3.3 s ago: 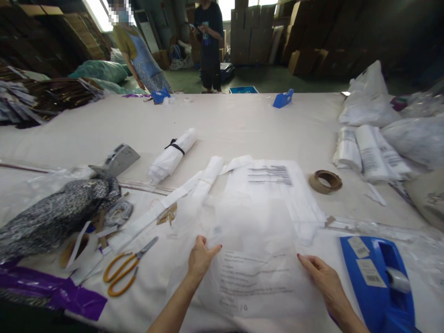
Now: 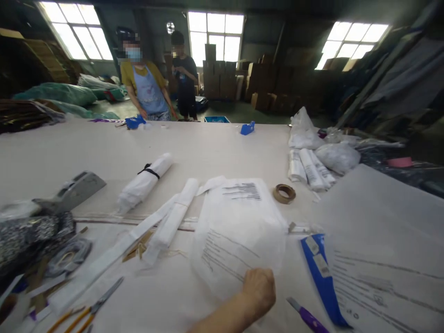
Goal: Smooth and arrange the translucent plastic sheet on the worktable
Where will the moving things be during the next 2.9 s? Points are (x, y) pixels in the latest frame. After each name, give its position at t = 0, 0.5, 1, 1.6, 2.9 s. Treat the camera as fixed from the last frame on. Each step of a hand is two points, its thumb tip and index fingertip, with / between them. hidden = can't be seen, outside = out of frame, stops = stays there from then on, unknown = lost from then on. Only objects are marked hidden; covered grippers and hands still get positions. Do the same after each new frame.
translucent printed plastic bag: hidden hidden (249, 251) (242, 265) (236, 276)
left hand: (269, 283)/(270, 283) (265, 249)/(289, 271) (211, 223)/(208, 230) (204, 233)/(198, 239) (224, 271)/(231, 248)

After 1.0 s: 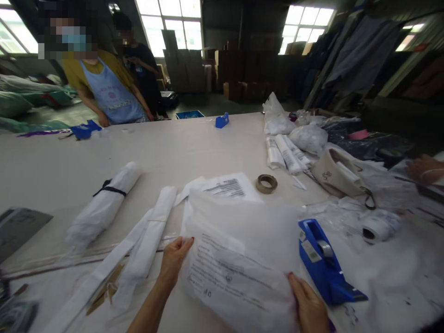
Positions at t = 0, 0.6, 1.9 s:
translucent printed plastic bag: (239, 259) (235, 274) (231, 288)
left hand: (193, 239)/(191, 247) (189, 250)/(182, 258) (216, 288)/(221, 259)
right hand: (288, 279)/(284, 286) (273, 289)/(278, 300) (235, 324)/(224, 298)

